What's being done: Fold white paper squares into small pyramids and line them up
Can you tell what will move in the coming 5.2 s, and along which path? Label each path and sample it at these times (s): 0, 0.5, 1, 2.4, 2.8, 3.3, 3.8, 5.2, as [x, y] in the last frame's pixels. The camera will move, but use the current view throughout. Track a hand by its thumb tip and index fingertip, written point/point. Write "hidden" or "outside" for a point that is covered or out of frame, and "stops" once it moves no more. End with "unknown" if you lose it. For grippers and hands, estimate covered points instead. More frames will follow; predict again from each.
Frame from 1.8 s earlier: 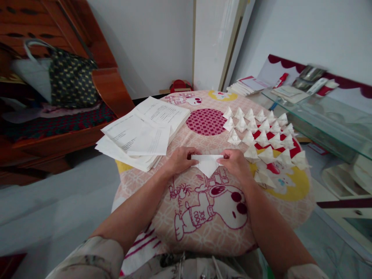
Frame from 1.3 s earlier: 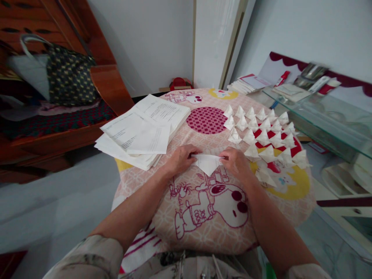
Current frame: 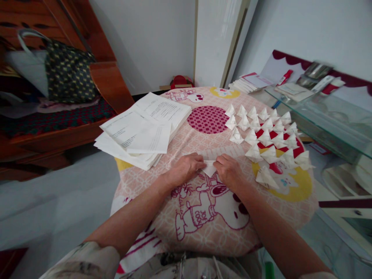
left hand: [203, 168]/[203, 172] [202, 167]/[206, 168] [202, 166]/[206, 168] [209, 174]/[211, 166] [209, 174]/[210, 167] [208, 173]/[208, 169] [200, 169]/[199, 172] [200, 169]/[203, 169]
right hand: [217, 165]/[215, 171] [217, 165]/[216, 171] [217, 165]/[216, 171] [215, 160]/[213, 162] [224, 162]/[223, 163] [215, 160]/[212, 161] [213, 159]/[209, 160] [225, 169]/[223, 167]

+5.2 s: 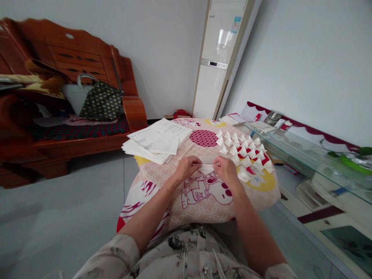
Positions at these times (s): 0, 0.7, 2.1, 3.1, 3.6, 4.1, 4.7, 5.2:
folded white paper piece: [206, 169] [209, 181] [205, 186] [208, 177] stops
left hand: [199, 166]/[201, 166] [202, 175]/[204, 177] [200, 177]/[201, 180] [206, 169]/[202, 175] [200, 164]/[197, 174] [201, 166]/[198, 175] [202, 167]/[199, 174] [204, 169]/[201, 178]
right hand: [216, 166]/[214, 165] [217, 177]/[214, 179] [211, 180]/[211, 183] [219, 175]/[218, 178] [221, 173]/[218, 172] [216, 177]/[211, 176] [214, 177]/[209, 175] [212, 179]/[211, 180]

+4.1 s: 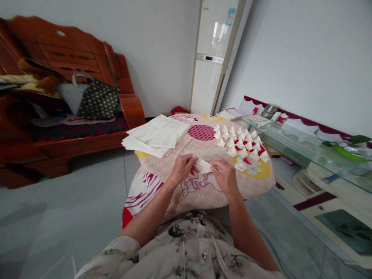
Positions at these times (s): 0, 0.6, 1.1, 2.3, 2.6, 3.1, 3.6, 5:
folded white paper piece: [203, 166] [203, 165] [203, 167] [212, 162] [212, 164] [211, 171] [210, 173] [208, 174]
left hand: [199, 156]/[196, 165] [199, 157]/[197, 165] [202, 159]/[199, 168] [203, 168]/[203, 173] [204, 169]/[204, 173] [209, 165]/[212, 163] [211, 168]/[207, 173] [210, 168]/[206, 170]
right hand: [213, 167]/[208, 166] [211, 166]/[206, 165] [209, 169]/[209, 170] [215, 166]/[215, 169] stops

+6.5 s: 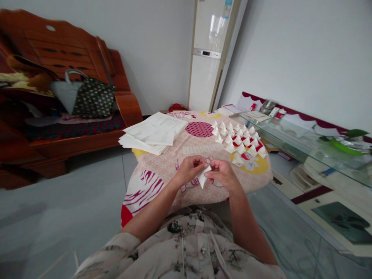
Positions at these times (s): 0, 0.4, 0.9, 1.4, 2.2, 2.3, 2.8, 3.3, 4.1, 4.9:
folded white paper piece: [203, 176] [204, 174] [203, 165] [205, 165] [204, 172] stops
left hand: [210, 165]/[205, 168] [210, 163]/[204, 170] [202, 159]/[197, 165] [203, 163]/[203, 159] [207, 171]/[206, 164] [207, 171]/[206, 164] [208, 172]/[208, 162] [210, 167]/[205, 166] [210, 167]/[205, 168] [209, 164]/[203, 167]
right hand: [205, 175]/[209, 172] [209, 164]/[209, 169] [214, 162]/[213, 163] [210, 162]/[209, 163] [210, 167]/[210, 168] [211, 167]/[210, 169] [211, 166]/[210, 167] [211, 163]/[211, 167] [207, 167]/[210, 169] [208, 165]/[208, 169]

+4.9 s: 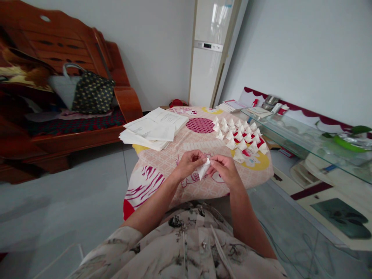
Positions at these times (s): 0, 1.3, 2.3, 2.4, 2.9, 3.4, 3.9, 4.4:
folded white paper piece: [204, 168] [204, 173] [203, 168] [203, 167] [204, 159] [202, 160] [203, 158] [205, 162]
left hand: [209, 160]/[204, 163] [210, 159]/[204, 164] [207, 161]/[201, 165] [206, 161]/[200, 165] [203, 164]/[201, 161] [202, 164]/[199, 163] [204, 159]/[199, 158] [205, 160]/[197, 160]
right hand: [209, 161]/[208, 165] [210, 168]/[211, 171] [206, 166]/[208, 169] [207, 166]/[209, 169] [207, 165]/[210, 170] [205, 169]/[206, 173] [207, 164]/[207, 162] [211, 159]/[211, 161]

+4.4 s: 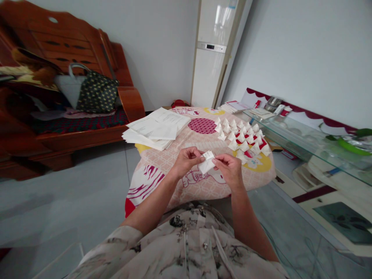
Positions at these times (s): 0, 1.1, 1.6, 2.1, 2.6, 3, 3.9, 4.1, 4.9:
folded white paper piece: [207, 162] [206, 164] [206, 160] [206, 161] [207, 162] [209, 167] [216, 167] [216, 165] [216, 162]
left hand: [207, 160]/[199, 160] [206, 157]/[199, 159] [204, 154]/[197, 157] [204, 153]/[197, 157] [205, 154]/[197, 157] [210, 161]/[204, 164] [210, 165]/[207, 166] [210, 166]/[207, 161] [214, 162]/[206, 169]
right hand: [213, 160]/[213, 162] [213, 161]/[213, 160] [212, 162]/[213, 164] [212, 161]/[213, 164] [214, 162]/[213, 166] [213, 160]/[211, 160] [221, 161]/[221, 161] [221, 160]/[221, 160] [222, 157]/[222, 156]

